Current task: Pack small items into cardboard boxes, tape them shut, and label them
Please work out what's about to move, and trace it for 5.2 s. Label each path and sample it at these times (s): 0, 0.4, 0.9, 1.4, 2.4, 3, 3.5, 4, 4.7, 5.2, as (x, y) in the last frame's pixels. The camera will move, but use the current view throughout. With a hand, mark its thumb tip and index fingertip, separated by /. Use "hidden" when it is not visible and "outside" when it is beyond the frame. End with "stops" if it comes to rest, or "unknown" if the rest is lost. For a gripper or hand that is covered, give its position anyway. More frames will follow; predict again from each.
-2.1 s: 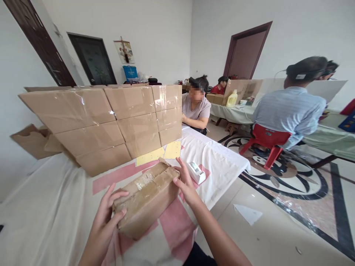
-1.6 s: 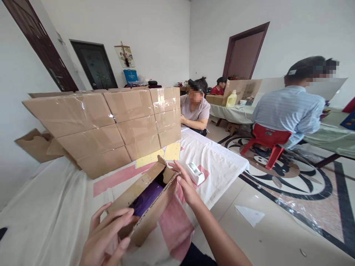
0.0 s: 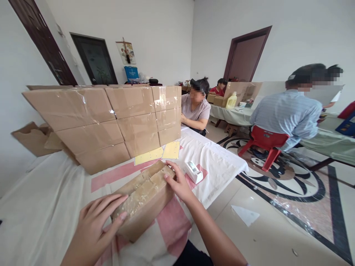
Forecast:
left hand: (123, 213)/(126, 199) (123, 213)/(129, 203) (122, 215)/(130, 201) (122, 214)/(129, 201) (203, 204)/(208, 193) (197, 180)/(195, 163) (200, 180)/(190, 162) (200, 182)/(192, 161) (201, 183)/(195, 164) (201, 183)/(195, 165)
right hand: (165, 175)/(165, 162) (166, 177)/(164, 162) (166, 176)/(163, 163) (166, 175)/(164, 163) (196, 170)/(196, 172) (197, 169)/(196, 173) (193, 168)/(196, 173) (192, 165)/(195, 171) (197, 172)/(198, 176) unknown

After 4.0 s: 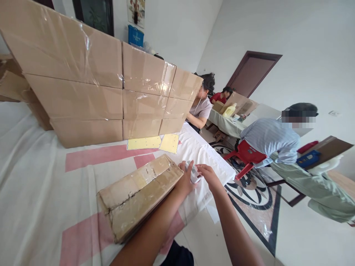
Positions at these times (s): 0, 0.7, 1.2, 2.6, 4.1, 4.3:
right hand: (196, 167)/(197, 172) (198, 174)/(197, 178) unknown

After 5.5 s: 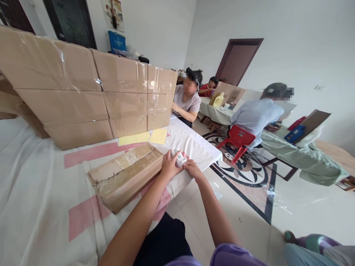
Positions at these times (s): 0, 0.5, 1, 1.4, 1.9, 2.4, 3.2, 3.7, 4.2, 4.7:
worn taped cardboard box: (125, 176) (125, 176) (125, 176) (125, 176) (125, 176) (125, 176) (125, 176) (127, 169) (120, 175) (95, 182)
strip of clear tape: hidden hidden (185, 165) (184, 168) (185, 169) (185, 165) (175, 168) (133, 174) (93, 185) (105, 186)
left hand: (182, 165)/(180, 152) (183, 167)/(182, 152) (184, 165)/(185, 165) (185, 167)/(184, 168) (185, 168)/(185, 168) (185, 171)/(187, 169) (174, 167)/(175, 172) (135, 172)/(133, 179) (92, 182)/(93, 191) (104, 190)/(112, 196)
right hand: (183, 165)/(185, 168) (186, 163)/(185, 168) (187, 173)/(183, 170) (186, 172)/(182, 169) (188, 172)/(184, 170) (185, 174)/(181, 171) (180, 166)/(184, 153) (149, 153)/(146, 137) (140, 160)/(135, 153) (104, 182)/(105, 187)

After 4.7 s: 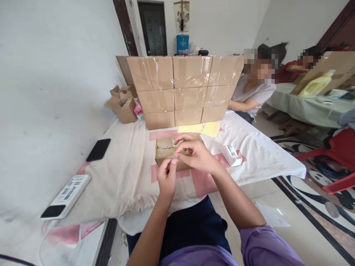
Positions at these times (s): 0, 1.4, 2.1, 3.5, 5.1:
worn taped cardboard box: (172, 151) (177, 151) (177, 151) (227, 108) hidden
cardboard box with printed flaps: (124, 108) (124, 108) (124, 108) (124, 108) (108, 105)
pink wipes pack: (139, 110) (139, 110) (139, 110) (139, 110) (130, 121)
strip of clear tape: (175, 157) (195, 145) (199, 141) hidden hidden
left hand: (174, 159)/(177, 166) (199, 157)/(199, 150) (197, 152)/(200, 143) (144, 140)/(136, 130) (122, 122)/(98, 113)
right hand: (177, 153)/(177, 156) (195, 143)/(194, 136) (197, 143)/(194, 134) unknown

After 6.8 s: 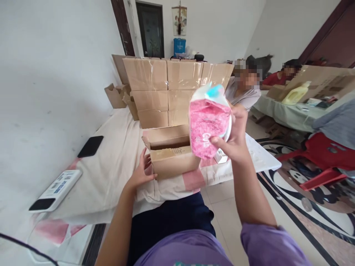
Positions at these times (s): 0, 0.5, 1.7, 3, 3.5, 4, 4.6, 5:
cardboard box with printed flaps: (171, 153) (182, 164) (179, 162) (179, 162) (184, 159) (182, 160) stops
pink wipes pack: (210, 123) (167, 151) (178, 164) (186, 160) (186, 160) (186, 160) hidden hidden
left hand: (158, 174)/(144, 148) (166, 183)/(161, 157) (165, 181)/(160, 158) (165, 180)/(157, 157) (175, 167)/(171, 149) (171, 178)/(151, 155) (164, 166)/(157, 154) (161, 163)/(155, 145)
right hand: (206, 138)/(214, 110) (176, 159)/(164, 152) (185, 166)/(175, 163) (203, 151)/(201, 152) (218, 153)/(211, 143) (228, 163)/(204, 151) (207, 158)/(207, 147) (206, 159)/(205, 147)

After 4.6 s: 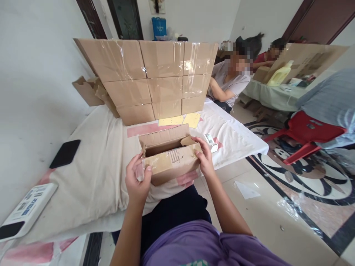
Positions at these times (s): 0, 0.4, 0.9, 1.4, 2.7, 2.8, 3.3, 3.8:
cardboard box with printed flaps: (169, 157) (169, 157) (173, 159) (175, 159) (150, 143) stops
left hand: (149, 166)/(139, 153) (146, 162)/(136, 144) (162, 165)/(163, 153) (167, 167)/(170, 155) (192, 153)/(199, 147) (204, 152)/(209, 139) (210, 152)/(210, 133) (210, 152)/(210, 133)
right hand: (195, 150)/(195, 139) (196, 152)/(193, 139) (196, 150)/(191, 143) (197, 150)/(190, 144) (212, 140)/(215, 146) (211, 140)/(213, 146) (213, 139)/(214, 143) (217, 143)/(220, 143)

